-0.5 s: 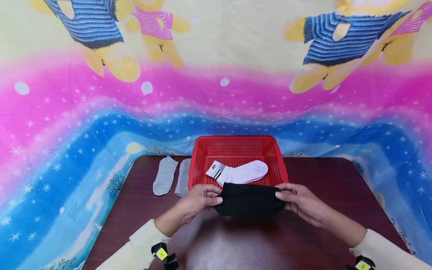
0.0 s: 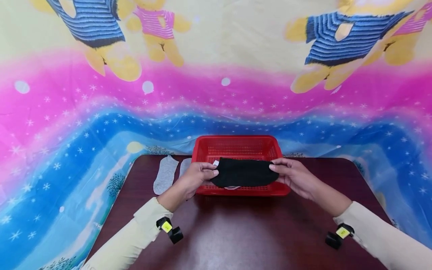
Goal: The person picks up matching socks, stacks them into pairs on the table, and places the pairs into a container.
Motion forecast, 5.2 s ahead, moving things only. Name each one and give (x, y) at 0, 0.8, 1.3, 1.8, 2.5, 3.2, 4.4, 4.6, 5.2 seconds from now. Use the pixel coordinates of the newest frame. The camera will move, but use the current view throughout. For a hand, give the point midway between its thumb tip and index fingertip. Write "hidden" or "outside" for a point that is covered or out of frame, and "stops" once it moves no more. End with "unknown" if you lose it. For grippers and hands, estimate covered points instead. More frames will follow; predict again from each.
black pair of socks: (244, 173) (240, 161) (239, 167) (238, 173) stops
gray ankle sock: (184, 167) (184, 167) (184, 167) (184, 167) (184, 167) (184, 167) (187, 173) (187, 174) (188, 184)
left hand: (220, 171) (220, 161) (220, 166) (216, 171) (216, 172) (194, 162) (190, 196) (190, 197) (198, 204)
right hand: (273, 165) (262, 154) (258, 161) (259, 165) (259, 167) (267, 175) (282, 195) stops

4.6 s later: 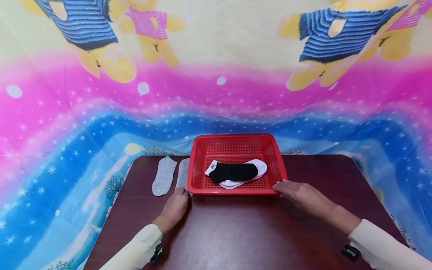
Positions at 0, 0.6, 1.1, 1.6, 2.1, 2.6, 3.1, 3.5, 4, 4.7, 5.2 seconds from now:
gray ankle sock: (182, 175) (183, 185) (192, 205) (205, 219) (221, 225) (216, 224) (217, 223) (217, 223) (225, 220) (245, 223) (245, 225)
left hand: (188, 197) (196, 204) (217, 218) (241, 223) (212, 216) (195, 212) (196, 214) (198, 217) (208, 216) (225, 221) (222, 222)
right hand: (280, 194) (281, 194) (281, 194) (280, 193) (265, 211) (237, 217) (235, 220) (237, 222) (247, 217) (269, 217) (270, 219)

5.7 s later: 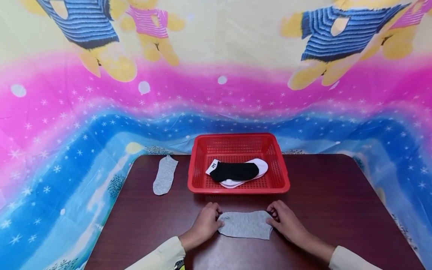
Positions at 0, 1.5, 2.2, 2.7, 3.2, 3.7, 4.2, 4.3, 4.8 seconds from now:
left hand: (224, 220) (229, 230) (230, 229) (229, 224) (228, 219) (225, 222) stops
right hand: (269, 217) (263, 234) (266, 230) (269, 220) (270, 212) (269, 216) stops

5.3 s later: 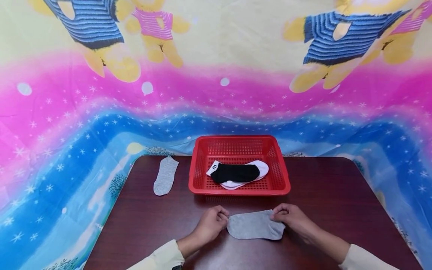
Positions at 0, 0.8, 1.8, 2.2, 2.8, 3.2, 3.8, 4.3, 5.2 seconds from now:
gray ankle sock: (254, 225) (245, 228) (246, 225) (246, 226) (244, 218) (243, 217) (241, 214) stops
left hand: (231, 221) (248, 214) (245, 218) (234, 217) (222, 213) (220, 213) (218, 213) (216, 213) (176, 194)
right hand: (274, 217) (250, 214) (254, 221) (264, 224) (267, 213) (266, 212) (266, 211) (266, 212) (273, 209)

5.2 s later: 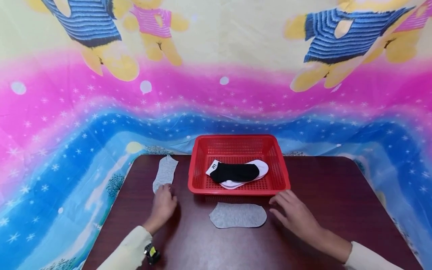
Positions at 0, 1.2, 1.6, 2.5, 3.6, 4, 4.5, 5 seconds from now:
gray ankle sock: (165, 173) (166, 177) (170, 192) (179, 217) (189, 222) (188, 220) (187, 220) (193, 213)
left hand: (175, 194) (167, 197) (183, 211) (209, 229) (169, 207) (168, 211) (170, 213) (177, 207)
right hand: (272, 209) (282, 195) (283, 195) (281, 196) (211, 214) (203, 216) (204, 218) (209, 214)

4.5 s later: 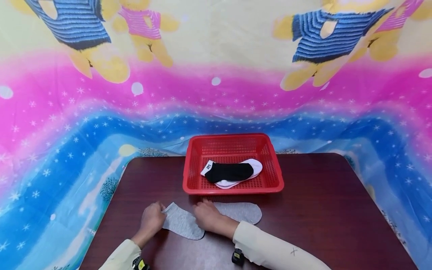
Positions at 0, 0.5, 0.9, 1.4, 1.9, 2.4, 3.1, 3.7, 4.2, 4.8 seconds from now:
gray ankle sock: (240, 211) (240, 211) (240, 211) hidden hidden hidden hidden (233, 217) (233, 222) (232, 197)
gray ankle sock: (182, 221) (188, 213) (203, 216) (221, 215) (232, 213) (236, 214) (234, 214) (235, 212) (237, 219) (236, 192)
left hand: (165, 215) (172, 209) (185, 209) (201, 212) (211, 213) (214, 214) (212, 215) (212, 215) (213, 221) (209, 189)
right hand: (199, 218) (204, 214) (223, 216) (244, 211) (257, 208) (260, 206) (257, 207) (258, 212) (261, 216) (263, 190)

